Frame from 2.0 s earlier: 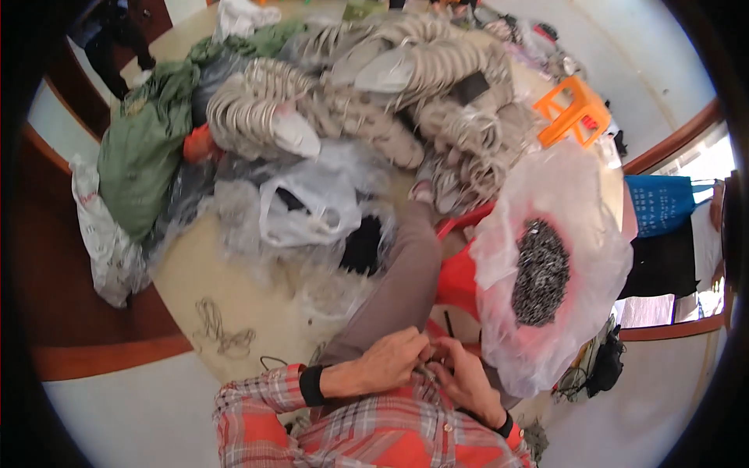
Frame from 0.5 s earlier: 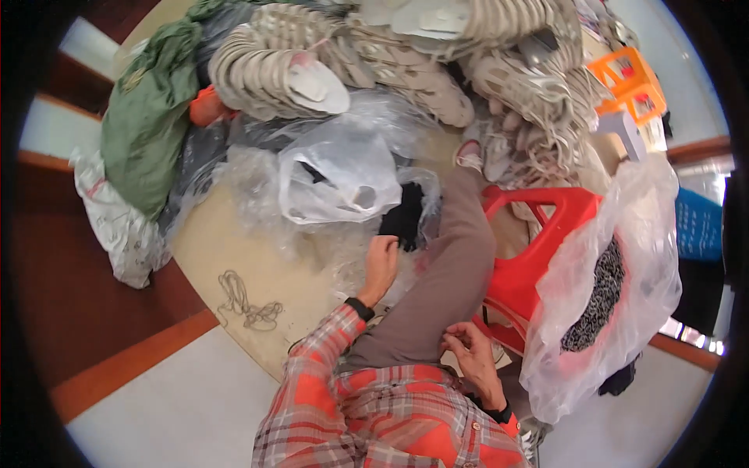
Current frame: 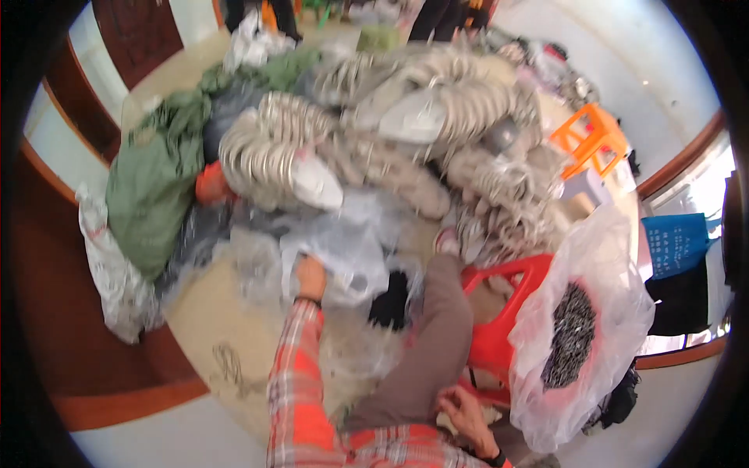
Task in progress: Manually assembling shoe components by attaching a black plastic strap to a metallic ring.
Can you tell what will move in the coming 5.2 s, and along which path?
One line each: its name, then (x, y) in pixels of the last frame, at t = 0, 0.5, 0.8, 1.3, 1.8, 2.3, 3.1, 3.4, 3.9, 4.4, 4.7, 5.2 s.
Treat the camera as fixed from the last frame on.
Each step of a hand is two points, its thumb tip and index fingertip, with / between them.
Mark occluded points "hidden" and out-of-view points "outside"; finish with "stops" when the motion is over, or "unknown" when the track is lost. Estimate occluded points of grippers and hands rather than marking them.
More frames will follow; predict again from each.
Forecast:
black plastic strap: hidden (352, 303) (503, 406) (540, 448) (538, 439) (541, 430) (531, 420) (528, 420) (526, 423) (525, 425) (526, 418) (527, 411)
small metal buckle ring: hidden hidden hidden hidden hidden (558, 383) (539, 386) (529, 380) (530, 390) (527, 416) (525, 421) (530, 412)
left hand: (312, 266)/(308, 260) (323, 339)/(333, 340) (465, 428)/(470, 433) (555, 361)/(560, 354) (537, 379)/(543, 374) (559, 381)/(565, 370) (538, 381)/(547, 371) (533, 375)/(537, 368) (530, 393)/(539, 378) (524, 419)/(535, 406) (518, 428)/(530, 418) (517, 413)/(531, 399)
right hand: (441, 403)/(440, 397) (443, 408)/(438, 403) (493, 428)/(500, 400) (539, 448)/(548, 435) (533, 443)/(542, 430) (544, 431)/(546, 413) (537, 419)/(535, 403) (535, 419)/(531, 405) (532, 421)/(528, 410) (528, 429)/(526, 416) (530, 426)/(530, 417) (529, 421)/(549, 412)

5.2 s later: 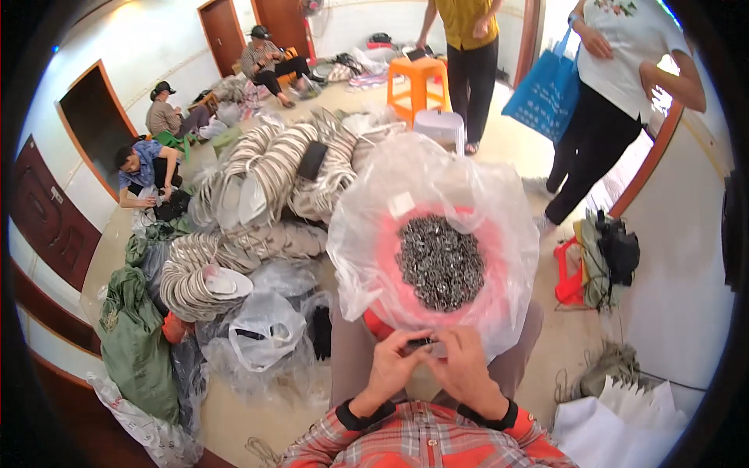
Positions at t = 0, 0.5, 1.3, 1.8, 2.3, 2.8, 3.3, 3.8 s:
black plastic strap: (424, 343) (441, 346) (446, 338) (447, 345) (440, 338) (444, 339) (449, 344) (431, 340)
small metal buckle ring: (429, 342) (438, 349) (447, 346) (443, 352) (438, 344) (442, 343) (446, 349) hidden
left hand: (426, 349)/(428, 330) (437, 354)/(439, 332) (441, 340)/(445, 330) (439, 345)/(445, 335) (432, 343)/(434, 339) (438, 342)/(441, 336) (442, 348)/(444, 343) (434, 349)/(436, 341)
right hand: (429, 350)/(440, 331) (445, 340)/(447, 339) (452, 327)/(453, 325) (444, 338)/(448, 333) (449, 323)/(440, 332) (451, 327)/(446, 335) (461, 327)/(450, 336) (438, 364)/(440, 351)

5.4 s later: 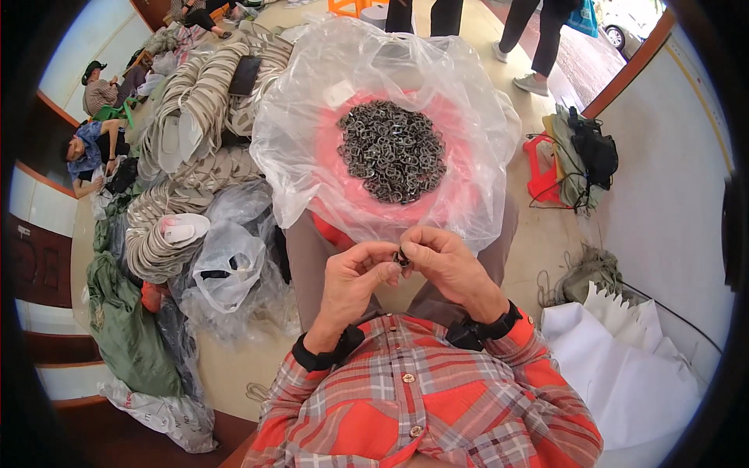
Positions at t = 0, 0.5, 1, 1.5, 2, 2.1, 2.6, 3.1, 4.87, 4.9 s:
black plastic strap: (401, 256) (400, 258) (392, 271) (371, 281) (323, 273) (319, 273) (295, 252) hidden hidden hidden
small metal buckle ring: (399, 257) (397, 258) (369, 264) (344, 269) (323, 272) (317, 272) hidden hidden hidden hidden
left hand: (397, 266)/(399, 247) (397, 265)/(398, 250) (405, 279)/(404, 260) (386, 297)/(383, 263) (317, 277)/(323, 271) (310, 277)/(315, 273) (294, 249)/(291, 250) (263, 281)/(263, 280) (387, 183)/(387, 173) (387, 180)/(387, 169)
right hand: (408, 248)/(402, 252) (405, 252)/(407, 239) (403, 272)/(400, 267) (379, 280)/(384, 286) (325, 271)/(327, 275) (319, 275)/(320, 276) (343, 289)/(345, 289) (347, 283)/(346, 283) (433, 309)/(425, 290) (433, 308)/(425, 289)

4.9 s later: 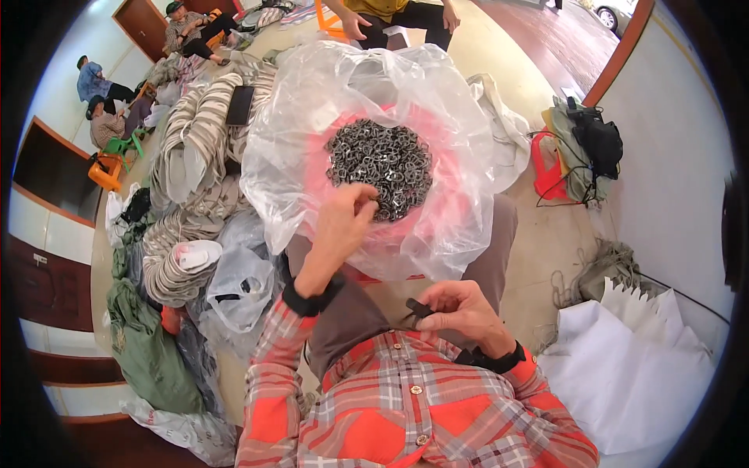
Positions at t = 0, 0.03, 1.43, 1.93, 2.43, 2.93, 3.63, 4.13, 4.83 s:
black plastic strap: (421, 310) (420, 306) (378, 257) (353, 268) (329, 278) (369, 304) (383, 312) (365, 303) (335, 298)
small metal buckle ring: hidden hidden (355, 244) (341, 260) (327, 275) (355, 299) (372, 308) (360, 305) (343, 300)
left hand: (372, 201)/(373, 191) (373, 198)/(373, 187) (347, 238)/(357, 231) (341, 259)/(354, 260) (314, 266)/(329, 263) (345, 296)/(359, 286) (362, 308)/(374, 290) (367, 310)/(375, 292) (347, 302)/(354, 289)
right hand: (422, 323)/(413, 304) (422, 322)/(413, 303) (385, 265)/(376, 252) (370, 283)/(369, 284) (331, 278)/(329, 279) (377, 314)/(365, 305) (396, 318)/(382, 311) (376, 304)/(374, 291) (337, 295)/(347, 304)

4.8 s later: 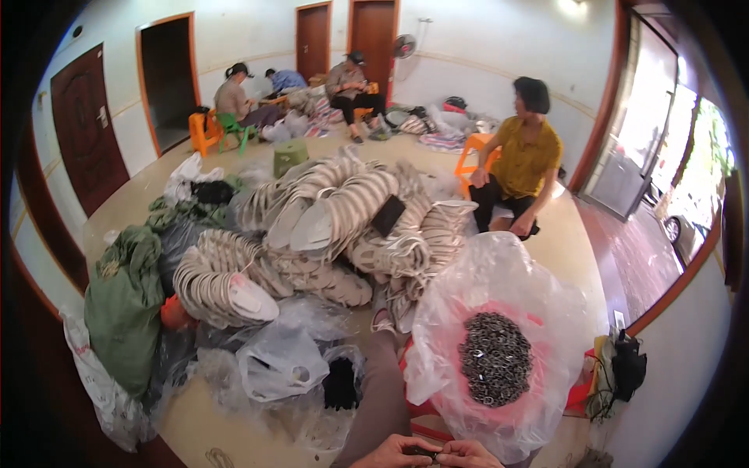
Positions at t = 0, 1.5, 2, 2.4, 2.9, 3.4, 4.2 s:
black plastic strap: (428, 453) outside outside (419, 459) outside (445, 464) (464, 452)
small metal buckle ring: (435, 456) outside outside outside outside hidden hidden
left hand: (431, 457)/(440, 448) outside outside/(434, 463) (424, 458)/(433, 457) (444, 466)/(448, 462) (447, 464)/(453, 457) (456, 454)/(456, 450)
right hand: (444, 454)/(446, 462) outside (439, 452)/(440, 445) (435, 465)/(437, 460) outside outside/(456, 465) (461, 457)/(470, 454)

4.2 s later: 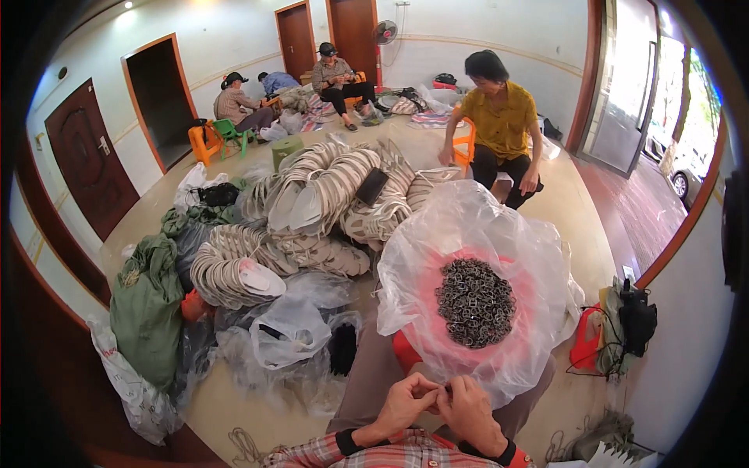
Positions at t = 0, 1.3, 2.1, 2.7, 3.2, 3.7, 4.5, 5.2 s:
black plastic strap: (445, 388) (455, 385) (442, 397) (432, 405) hidden hidden hidden (443, 400)
small metal buckle ring: hidden (451, 387) (440, 399) (433, 406) hidden hidden hidden (440, 402)
left hand: (437, 390)/(438, 388) (448, 385)/(450, 383) (446, 391)/(440, 391) (429, 403)/(428, 399) (421, 392)/(423, 388) (425, 387)/(431, 383) (431, 405)/(439, 401) (437, 404)/(438, 401)
right hand: (441, 393)/(450, 391) (468, 370)/(458, 381) (439, 399)/(449, 397) outside (485, 423)/(494, 409) (430, 387)/(436, 388) (432, 405)/(442, 406) (452, 386)/(451, 405)

